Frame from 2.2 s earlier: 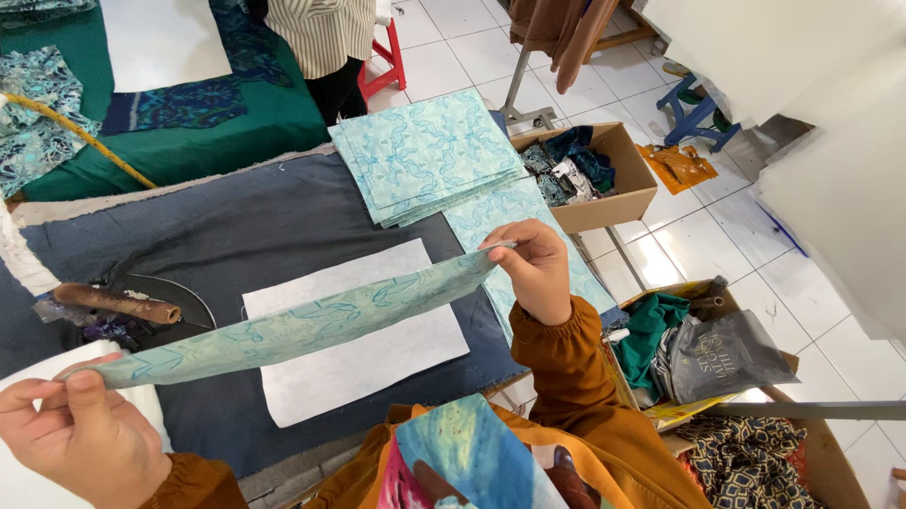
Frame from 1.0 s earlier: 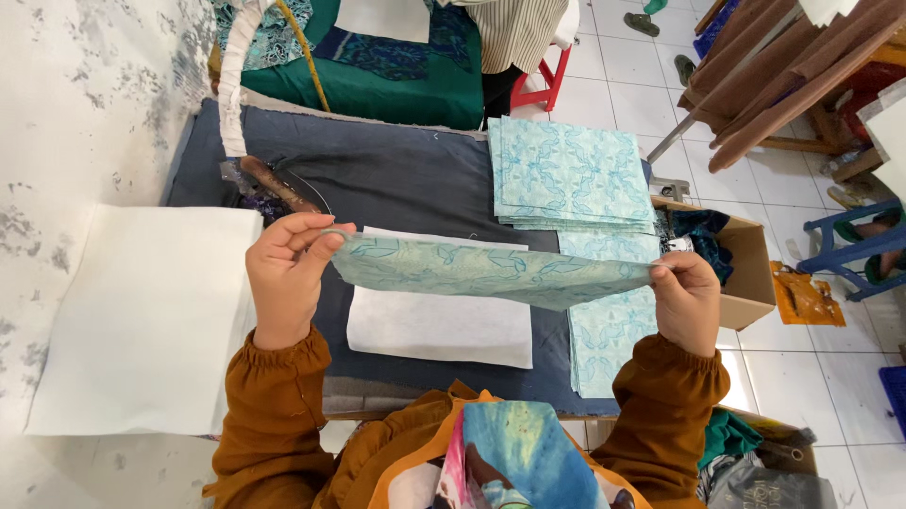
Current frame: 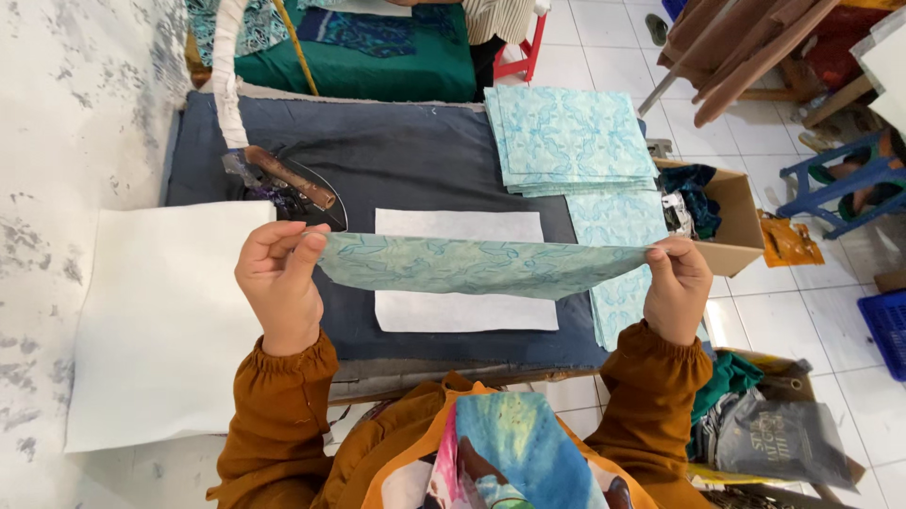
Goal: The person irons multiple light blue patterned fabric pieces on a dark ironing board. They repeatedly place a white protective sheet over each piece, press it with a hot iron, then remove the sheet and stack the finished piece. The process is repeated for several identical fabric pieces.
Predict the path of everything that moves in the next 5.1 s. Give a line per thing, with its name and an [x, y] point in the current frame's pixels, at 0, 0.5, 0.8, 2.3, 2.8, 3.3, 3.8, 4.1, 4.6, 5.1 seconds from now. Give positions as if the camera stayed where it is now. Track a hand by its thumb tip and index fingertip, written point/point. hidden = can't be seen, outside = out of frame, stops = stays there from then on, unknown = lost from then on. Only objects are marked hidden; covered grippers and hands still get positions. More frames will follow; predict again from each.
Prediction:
light blue patterned fabric piece: [478, 266] [477, 306] [474, 297] [484, 282] [476, 276] [476, 273] [474, 277] [476, 267] [473, 276] [469, 277]
left hand: [316, 239]/[300, 230] [326, 325]/[314, 326] [358, 282]/[347, 282] [386, 250]/[379, 248] [395, 233]/[394, 234] [394, 229]/[392, 228] [394, 231]/[389, 228] [394, 223]/[381, 217] [397, 317]/[390, 328] [405, 324]/[392, 328]
right hand: [653, 249]/[651, 254] [642, 302]/[643, 303] [621, 260]/[622, 265] [578, 235]/[579, 238] [543, 225]/[549, 230] [537, 224]/[546, 227] [535, 229]/[545, 234] [549, 217]/[566, 211] [585, 318]/[587, 315] [571, 317]/[569, 312]

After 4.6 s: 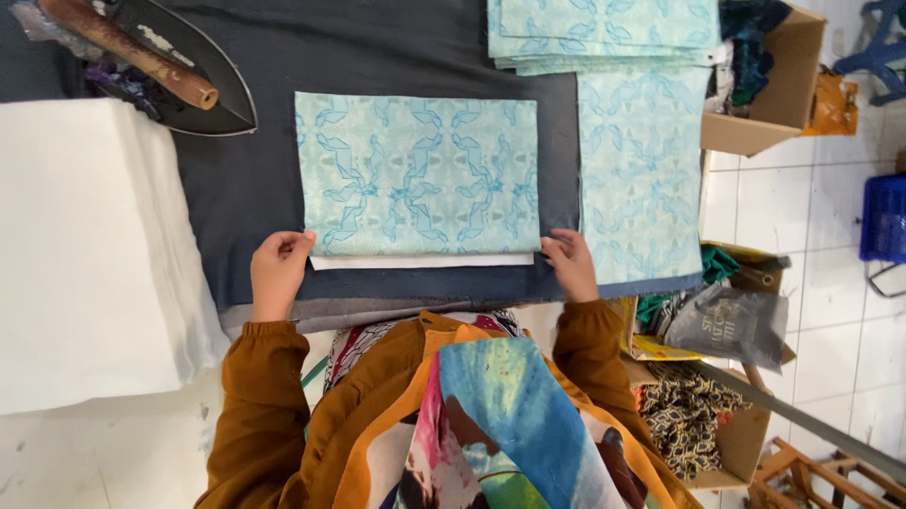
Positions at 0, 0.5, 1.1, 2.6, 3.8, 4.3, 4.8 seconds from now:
left hand: [309, 232]/[302, 240] [319, 241]/[305, 241] [304, 218]/[300, 219] [323, 229]/[297, 214] [321, 99]/[317, 95] [307, 88]/[305, 92] [311, 85]/[302, 85]
right hand: [548, 240]/[553, 232] [530, 242]/[530, 234] [534, 218]/[531, 218] [528, 231]/[558, 218] [500, 118]/[503, 93] [511, 118]/[528, 101] [515, 105]/[531, 103]

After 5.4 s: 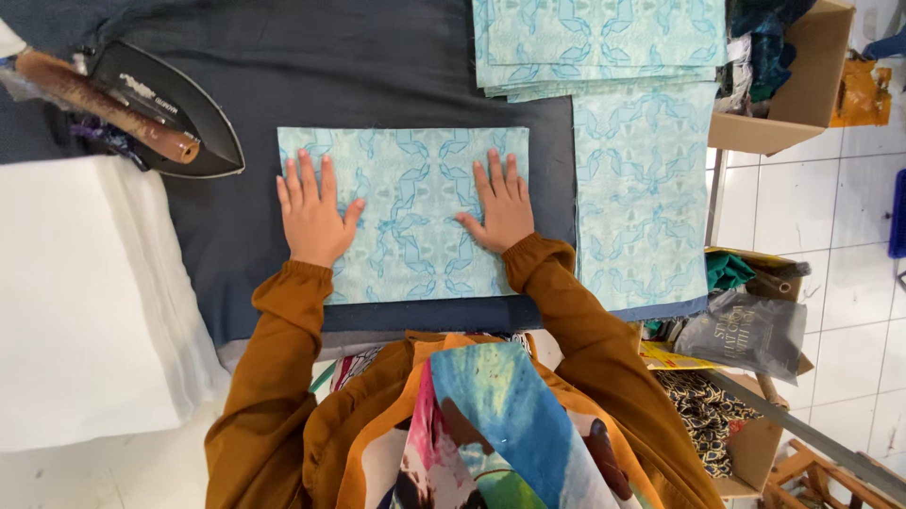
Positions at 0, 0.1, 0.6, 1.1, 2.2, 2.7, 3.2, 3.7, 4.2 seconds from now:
black iron with wooden handle: [139, 113] [139, 113] [139, 113] [147, 112] [315, 225] [294, 205] [296, 203] [283, 81] [321, 237]
left hand: [362, 198]/[326, 155] [361, 199]/[325, 156] [255, 215]/[229, 170] [124, 122]/[122, 101] [324, 262]/[327, 220] [306, 241]/[297, 195] [301, 201]/[299, 190] [293, 69]/[273, 37] [338, 243]/[333, 233]
right hand: [458, 215]/[477, 163] [459, 215]/[478, 163] [457, 229]/[475, 175] [323, 333]/[299, 308] [285, 363]/[293, 308] [281, 354]/[282, 305] [289, 354]/[294, 306] [288, 347]/[293, 304] [453, 219]/[463, 178]

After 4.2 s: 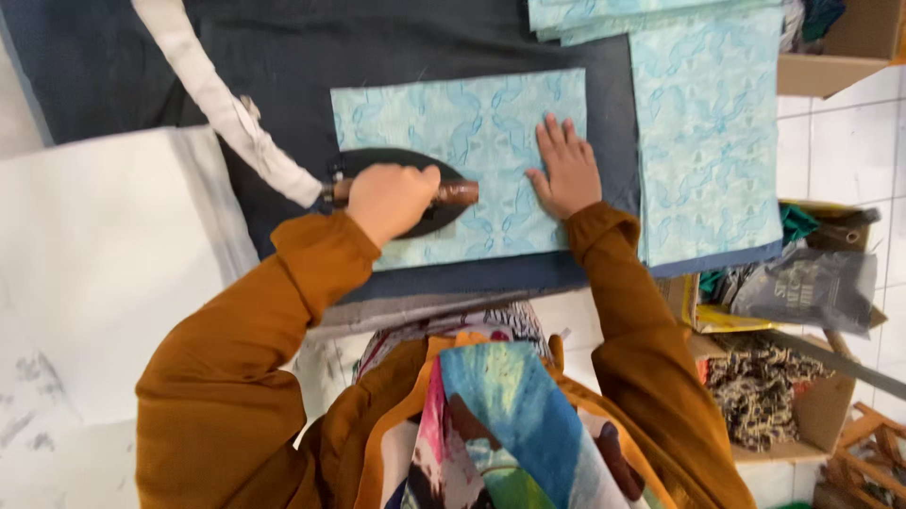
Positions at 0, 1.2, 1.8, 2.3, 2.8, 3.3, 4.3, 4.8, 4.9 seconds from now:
black iron with wooden handle: [399, 192] [454, 93] [563, 141] [573, 124] [557, 176] [549, 224] [411, 181] [361, 106] [361, 107]
left hand: [426, 193]/[422, 183] [463, 65]/[460, 63] [583, 132]/[576, 128] [596, 148]/[589, 112] [575, 188]/[572, 187] [570, 216]/[562, 211] [438, 191]/[409, 169] [351, 79]/[347, 69] [352, 74]/[347, 66]
right hand: [529, 169]/[540, 125] [515, 271]/[508, 235] [551, 277]/[550, 243] [689, 189]/[691, 177] [566, 79]/[569, 10] [584, 100]/[571, 71] [587, 244]/[584, 222] [591, 260]/[585, 237] [591, 260]/[585, 236]

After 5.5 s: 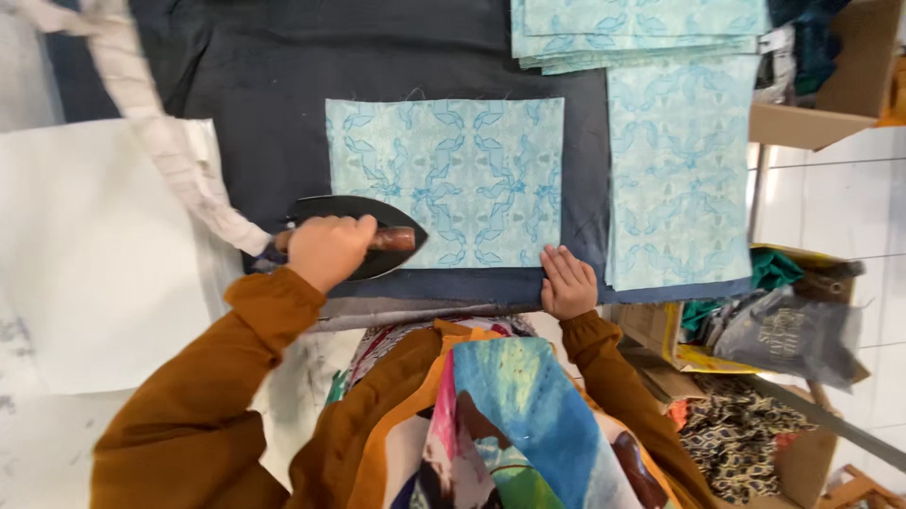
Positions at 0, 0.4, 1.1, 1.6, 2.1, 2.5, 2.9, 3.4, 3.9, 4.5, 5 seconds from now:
light blue patterned fabric piece: [446, 182] [446, 182] [446, 182] [446, 182] [446, 182] [446, 182] [446, 182] [446, 182] [414, 198] outside outside
black iron with wooden handle: [351, 238] [359, 170] [430, 100] [508, 133] [521, 222] [490, 270] [307, 228] [208, 104] [191, 63] stops
left hand: [359, 234]/[356, 235] [390, 173]/[370, 160] [448, 67]/[447, 60] [545, 110]/[541, 101] [558, 228]/[550, 220] [526, 290]/[520, 269] [328, 230]/[316, 222] [222, 116]/[159, 63] [331, 212]/[297, 200] [504, 19]/[477, 2] outside
right hand: [547, 274]/[543, 250] [545, 275]/[539, 253] [549, 281]/[541, 260] [546, 281]/[541, 259] [650, 299]/[651, 285] [651, 282]/[655, 261] [530, 288]/[529, 275] [531, 256]/[550, 243] [517, 206]/[534, 204] [760, 19]/[772, 19] [734, 106]/[769, 69]

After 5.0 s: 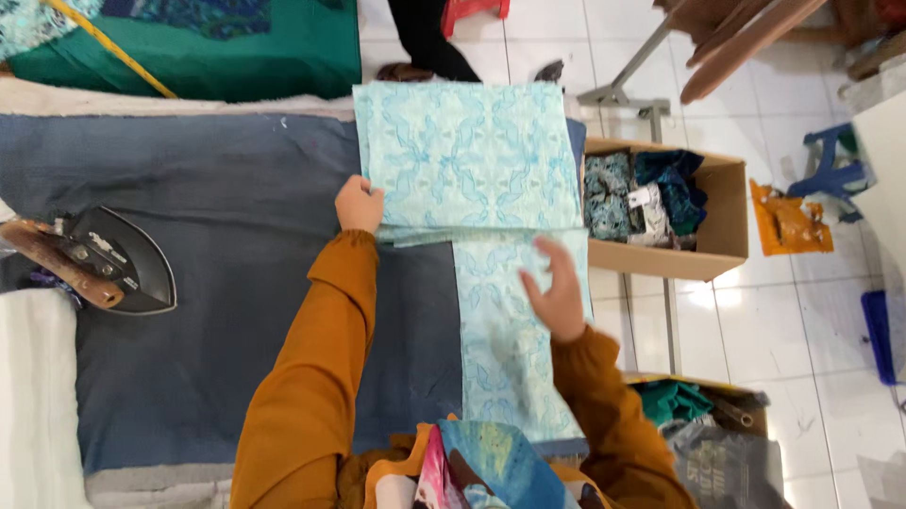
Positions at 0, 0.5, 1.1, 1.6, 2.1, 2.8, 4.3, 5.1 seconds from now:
light blue patterned fabric piece: [467, 156] [463, 161] [429, 159] stops
white sheet: hidden hidden hidden hidden outside [292, 333] [308, 289] [308, 289]
left hand: [379, 190]/[367, 189] [370, 197]/[347, 185] outside outside outside [150, 338]/[150, 305] [300, 414]/[286, 372] outside
right hand: [524, 272]/[540, 245] [490, 410]/[498, 390] [228, 505]/[220, 490] outside [330, 506]/[358, 450] [372, 364]/[393, 337] outside outside

